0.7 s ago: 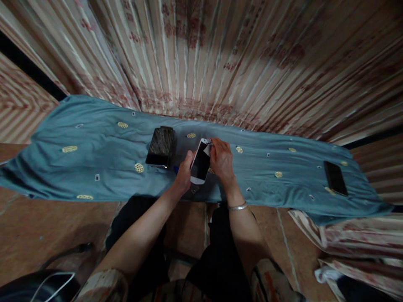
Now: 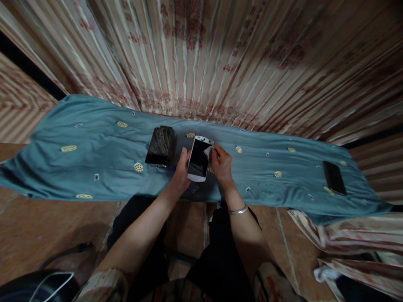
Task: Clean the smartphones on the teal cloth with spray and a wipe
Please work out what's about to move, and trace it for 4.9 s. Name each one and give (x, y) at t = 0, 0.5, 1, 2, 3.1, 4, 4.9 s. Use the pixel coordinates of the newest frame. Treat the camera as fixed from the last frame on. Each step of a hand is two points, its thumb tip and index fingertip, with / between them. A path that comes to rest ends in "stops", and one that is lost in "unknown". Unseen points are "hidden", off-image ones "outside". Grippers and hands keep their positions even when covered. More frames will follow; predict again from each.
white smartphone: (200, 159) (196, 155) (193, 151) (189, 148) (191, 150) (196, 149) (200, 162)
white wipe: (208, 151) (203, 157) (199, 163) (197, 170) (188, 168) (189, 163) (200, 148)
left hand: (186, 143)/(204, 143) (183, 141)/(201, 140) (180, 140)/(196, 139) (173, 138)/(194, 136) (175, 140)/(194, 137) (181, 141)/(202, 142) (193, 149)/(205, 146)
right hand: (213, 149)/(209, 142) (208, 156)/(203, 148) (205, 160)/(199, 153) (202, 169)/(196, 162) (191, 172)/(184, 166) (192, 166)/(183, 158) (201, 151)/(195, 143)

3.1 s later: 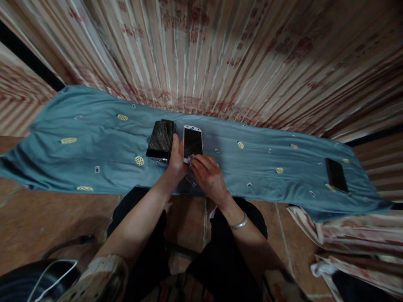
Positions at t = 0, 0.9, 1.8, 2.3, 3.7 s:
white smartphone: (193, 144) (198, 143) (201, 156) (204, 159) (204, 153)
white wipe: (190, 162) (190, 157) (201, 142) (208, 143) (220, 147)
left hand: (177, 134)/(196, 130) (183, 134)/(203, 135) (195, 143)/(207, 139) (199, 143)/(211, 144) (194, 141)/(207, 141)
right hand: (192, 166)/(185, 160) (193, 160)/(184, 152) (202, 145)/(197, 137) (211, 139)/(205, 130) (220, 137)/(214, 141)

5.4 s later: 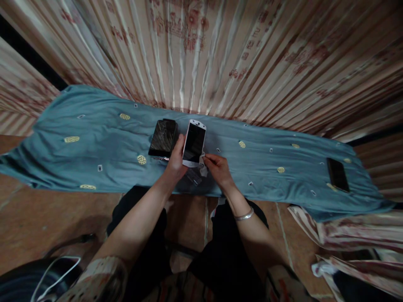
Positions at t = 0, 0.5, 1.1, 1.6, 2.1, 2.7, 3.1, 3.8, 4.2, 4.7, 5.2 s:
white smartphone: (194, 143) (191, 142) (190, 143) (192, 144) (194, 143) (201, 152) (200, 155) (202, 153) (201, 151) (200, 151) (202, 154)
white wipe: (203, 165) (198, 168) (196, 168) (190, 163) (188, 161) (198, 149) (203, 142) (213, 143) (213, 147) stops
left hand: (184, 131)/(198, 131) (177, 131)/(193, 131) (175, 133)/(193, 132) (175, 134)/(196, 131) (179, 135)/(197, 133) (191, 142)/(206, 138) (196, 139)/(210, 138) (190, 136)/(208, 137) (187, 135)/(207, 135) (186, 135)/(206, 134) (193, 138)/(210, 138)
right hand: (200, 157)/(199, 163) (200, 163)/(198, 164) (199, 163)/(195, 161) (192, 164)/(188, 163) (193, 164)/(184, 158) (199, 151)/(193, 144) (205, 142)/(199, 133) (218, 139)/(211, 136) (217, 140)/(212, 137) (214, 145)/(208, 145) (214, 144)/(206, 138)

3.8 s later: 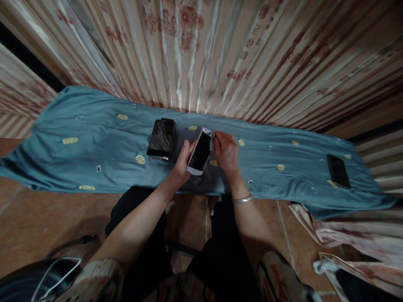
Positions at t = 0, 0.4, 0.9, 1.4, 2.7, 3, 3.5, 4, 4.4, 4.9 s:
white smartphone: (201, 152) (200, 150) (199, 149) (201, 153) (203, 153) (204, 151) (201, 149) (198, 147) (195, 146) (202, 151)
white wipe: (212, 142) (212, 146) (208, 149) (209, 146) (197, 156) (200, 157) (190, 160) (189, 162) (194, 163) (199, 156)
right hand: (216, 138)/(210, 135) (216, 139)/(211, 136) (212, 144)/(207, 144) (213, 143)/(205, 137) (199, 155)/(192, 146) (202, 156)/(193, 149) (193, 163)/(186, 156) (191, 165)/(184, 159) (196, 163)/(188, 158) (201, 156)/(194, 149)

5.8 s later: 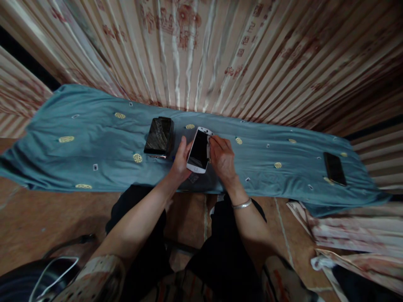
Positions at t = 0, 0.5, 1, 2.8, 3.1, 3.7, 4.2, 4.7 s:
white smartphone: (200, 150) (195, 145) (193, 143) (224, 136) (224, 135) stops
white wipe: (208, 148) (198, 155) (199, 162) hidden hidden hidden (211, 150) (197, 162)
left hand: (184, 135)/(205, 133) (178, 133)/(200, 131) (176, 131)/(196, 129) (221, 145)/(220, 147) (223, 143)/(221, 146) (223, 141)/(220, 140) (215, 150)/(210, 148) (204, 164)/(198, 161)
right hand: (211, 145)/(204, 138) (201, 157)/(194, 150) (202, 160)/(194, 156) unknown

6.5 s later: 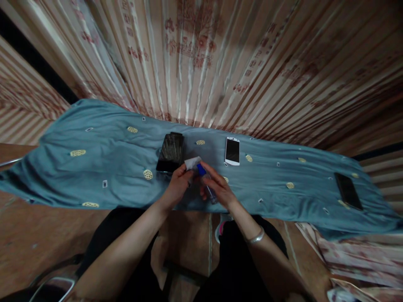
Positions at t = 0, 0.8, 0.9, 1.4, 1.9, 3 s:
clear spray bottle with blue cap: (207, 182) (212, 183) (210, 184) (210, 186) (217, 181) hidden
right hand: (200, 180)/(197, 162) (206, 174)/(200, 160) (201, 179)/(199, 160) (201, 181)/(199, 165) (211, 175)/(207, 159) (201, 168)/(200, 170)

